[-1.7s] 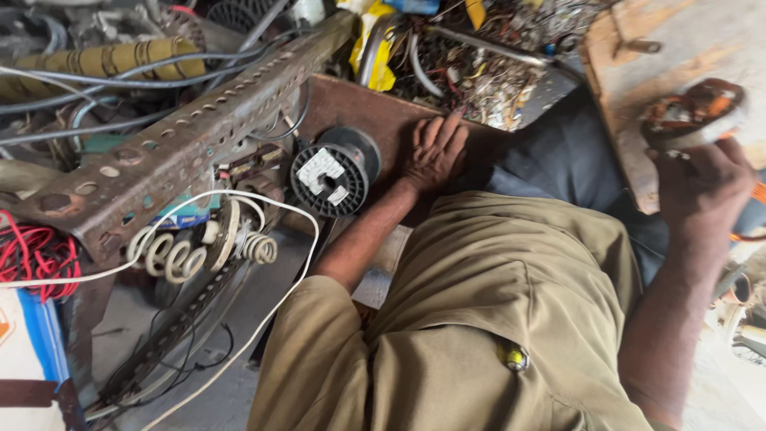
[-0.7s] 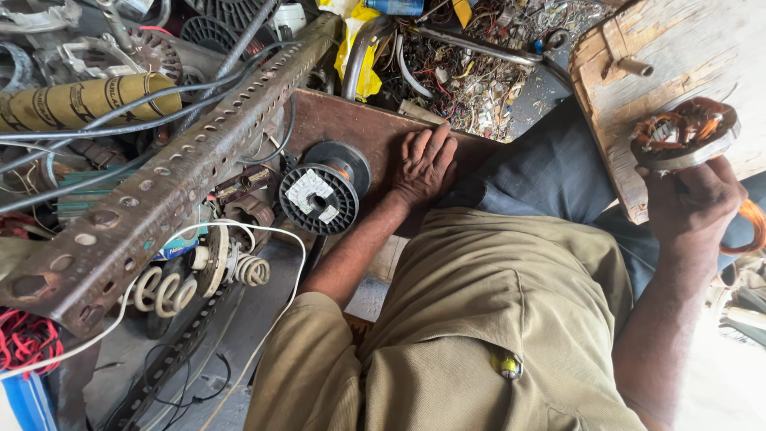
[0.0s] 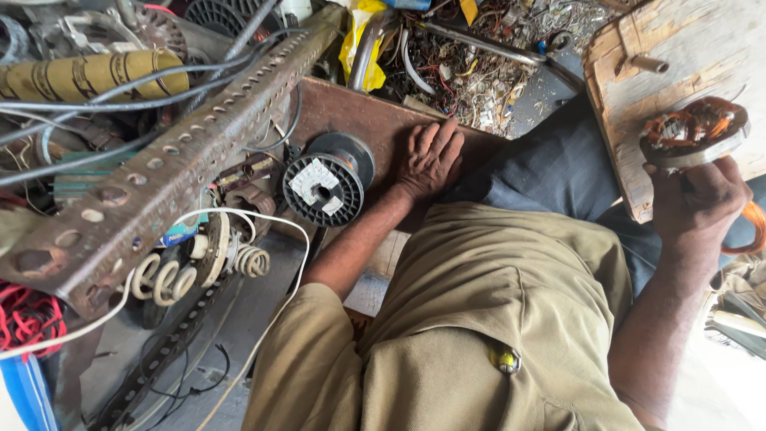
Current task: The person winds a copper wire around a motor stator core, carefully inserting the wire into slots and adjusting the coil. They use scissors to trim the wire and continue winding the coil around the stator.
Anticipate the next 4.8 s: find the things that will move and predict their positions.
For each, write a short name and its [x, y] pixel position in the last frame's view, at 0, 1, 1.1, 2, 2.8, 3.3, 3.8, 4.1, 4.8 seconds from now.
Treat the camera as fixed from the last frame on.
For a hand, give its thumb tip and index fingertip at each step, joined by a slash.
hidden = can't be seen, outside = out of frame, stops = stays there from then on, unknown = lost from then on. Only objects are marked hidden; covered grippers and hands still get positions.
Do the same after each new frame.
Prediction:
motor stator with copper windings: [694, 132] [676, 127] [677, 126] [678, 136] [685, 148] [678, 161] [669, 164] [682, 157] [681, 173]
loop of copper wire: [747, 227] [745, 224] [750, 223] [752, 235] [756, 243] [729, 253] [713, 251] [720, 249] [709, 249]
left hand: [459, 156]/[460, 135] [451, 156]/[451, 132] [451, 156]/[450, 132] [616, 137]/[629, 107] [765, 199]/outside outside outside outside [639, 202]/[762, 167]
right hand: [654, 167]/[667, 162] [639, 163]/[653, 151] [638, 162]/[654, 150] [641, 168]/[658, 153] [657, 183]/[672, 180] [654, 197]/[668, 183] [651, 204]/[661, 195] [658, 203]/[667, 189] [641, 198]/[648, 188]

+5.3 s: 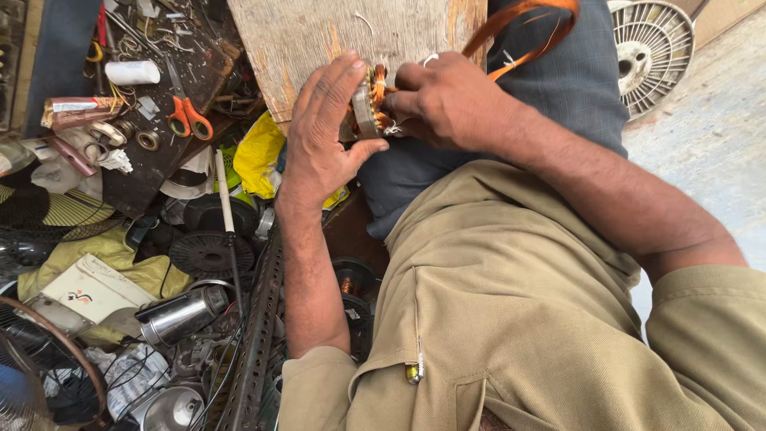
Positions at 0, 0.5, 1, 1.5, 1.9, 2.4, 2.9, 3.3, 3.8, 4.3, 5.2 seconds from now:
motor stator with copper windings: [372, 102] [371, 103] [372, 96] [381, 92] [379, 92] [375, 84] [355, 93] [361, 85] [359, 83] [354, 79] [360, 82]
loop of copper wire: [529, 32] [530, 37] [531, 35] [519, 39] [517, 32] [543, 44] [517, 53] [523, 55] [527, 51] [512, 49] [515, 55]
left hand: [390, 153]/[364, 72] [391, 150]/[358, 71] [346, 104]/[339, 79] [353, 94]/[348, 92] [347, 101]/[348, 96] [354, 88]/[353, 73] [339, 75]/[317, 81] [353, 77]/[343, 68] [349, 78]/[343, 72] [354, 70]/[339, 65] [354, 73]/[344, 71]
right hand: [402, 128]/[395, 105] [396, 99]/[394, 73] [398, 92]/[407, 66] [401, 92]/[411, 88] [405, 89]/[408, 79] [400, 82]/[407, 74] [384, 88]/[399, 75] [387, 79]/[398, 66] [391, 79]/[386, 63] [388, 90]/[379, 61] [404, 92]/[384, 63]

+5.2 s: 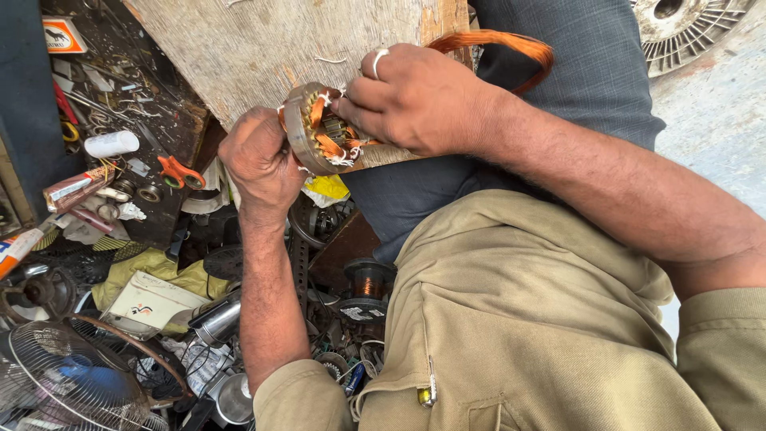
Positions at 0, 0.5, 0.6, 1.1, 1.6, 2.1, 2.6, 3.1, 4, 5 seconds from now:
loop of copper wire: [498, 60] [500, 60] [496, 62] [498, 55] [493, 64] [490, 71] [490, 70] [491, 70] [496, 76] [498, 77]
right hand: [369, 130]/[338, 104] [369, 128]/[341, 98] [365, 127]/[340, 98] [365, 125]/[342, 99] [361, 130]/[346, 105] [359, 131]/[342, 106] [353, 128]/[351, 107] [357, 138]/[337, 112] [353, 130]/[346, 107] [358, 128]/[342, 109]

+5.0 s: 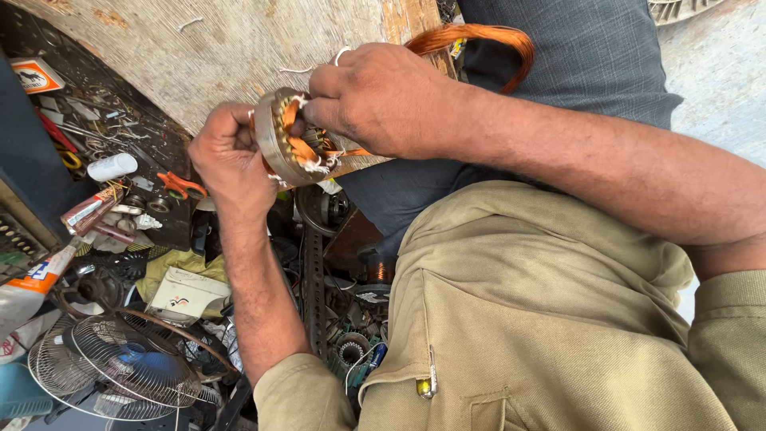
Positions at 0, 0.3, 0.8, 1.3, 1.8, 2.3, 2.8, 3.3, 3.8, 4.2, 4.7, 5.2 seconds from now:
motor stator with copper windings: [291, 136] [291, 138] [292, 141] [291, 136] [298, 139] [295, 138] [299, 135] [296, 126] [304, 122] [299, 132] [301, 124] [302, 116]
loop of copper wire: [476, 56] [470, 58] [466, 54] [474, 46] [477, 48] [467, 46] [471, 42] [473, 44] [468, 58] [431, 74] stops
left hand: [288, 118]/[269, 121] [276, 119]/[262, 119] [285, 123]/[265, 119] [275, 123]/[266, 118] [291, 119]/[273, 123] [280, 121]/[272, 123] [281, 115]/[272, 119] [287, 112]/[278, 116] [282, 121]/[280, 119] [271, 129]/[271, 129] [287, 116]/[274, 122] [284, 109]/[277, 111]
right hand: [337, 127]/[319, 110] [334, 133]/[321, 116] [339, 136]/[323, 118] [343, 133]/[328, 116] [333, 134]/[333, 117] [339, 133]/[329, 117] [349, 131]/[324, 111] [343, 128]/[324, 109] [347, 136]/[339, 124] [339, 140]/[328, 133] [334, 133]/[325, 131] [331, 129]/[323, 124]

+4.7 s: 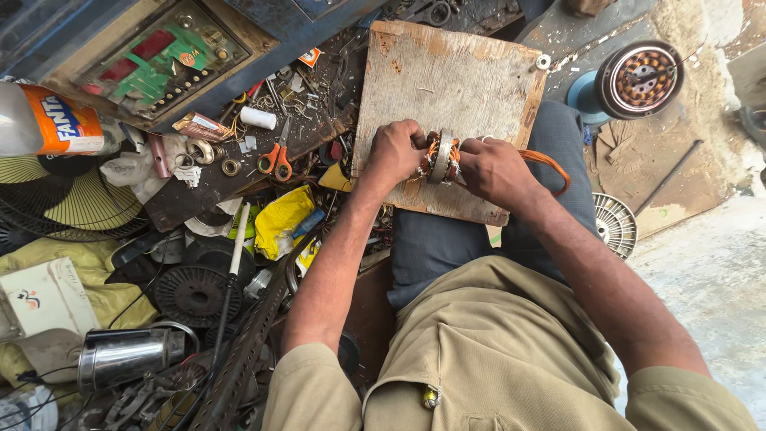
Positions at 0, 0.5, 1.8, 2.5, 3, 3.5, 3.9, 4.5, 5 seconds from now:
loop of copper wire: [546, 171] [543, 172] [550, 180] [555, 181] [558, 178] [550, 167] [541, 168] [528, 167] [528, 161]
left hand: [430, 150]/[419, 147] [423, 147]/[417, 145] [418, 148]/[423, 145] [430, 149]/[426, 148] [423, 149]/[425, 146] [426, 146]/[427, 140] [417, 136]/[406, 114] [370, 207]/[350, 192] [369, 215]/[342, 202]
right hand: [462, 172]/[462, 167] [459, 170]/[463, 163] [462, 158]/[467, 128] [465, 153]/[465, 132] [461, 152]/[461, 129] [444, 154]/[447, 129] [442, 150]/[443, 130] [437, 159]/[440, 129] [444, 159]/[439, 124]

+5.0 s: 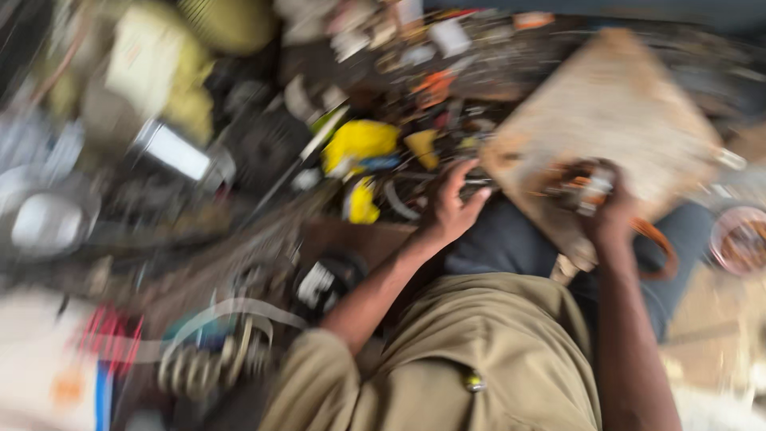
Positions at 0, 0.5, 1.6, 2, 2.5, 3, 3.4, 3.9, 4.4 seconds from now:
motor stator with copper windings: [583, 189] [612, 199] [601, 189] [598, 185] [625, 190] [629, 196] [624, 201] [595, 185] [600, 204]
loop of copper wire: [653, 249] hidden [675, 254] [664, 248] hidden hidden hidden hidden hidden
left hand: [484, 190]/[473, 162] [446, 222]/[436, 218] [335, 175]/[311, 155] [433, 218]/[421, 220] [436, 217]/[430, 224] [437, 222]/[429, 230] [436, 221]/[429, 231] [470, 205]/[469, 206] [489, 201]/[489, 202]
right hand: [571, 192]/[597, 161] [591, 205]/[609, 183] [588, 197]/[616, 173] [580, 184]/[611, 163] [601, 196]/[636, 166] [611, 202]/[646, 174] [602, 210]/[640, 175] [580, 187]/[610, 158] [632, 168]/[611, 172]

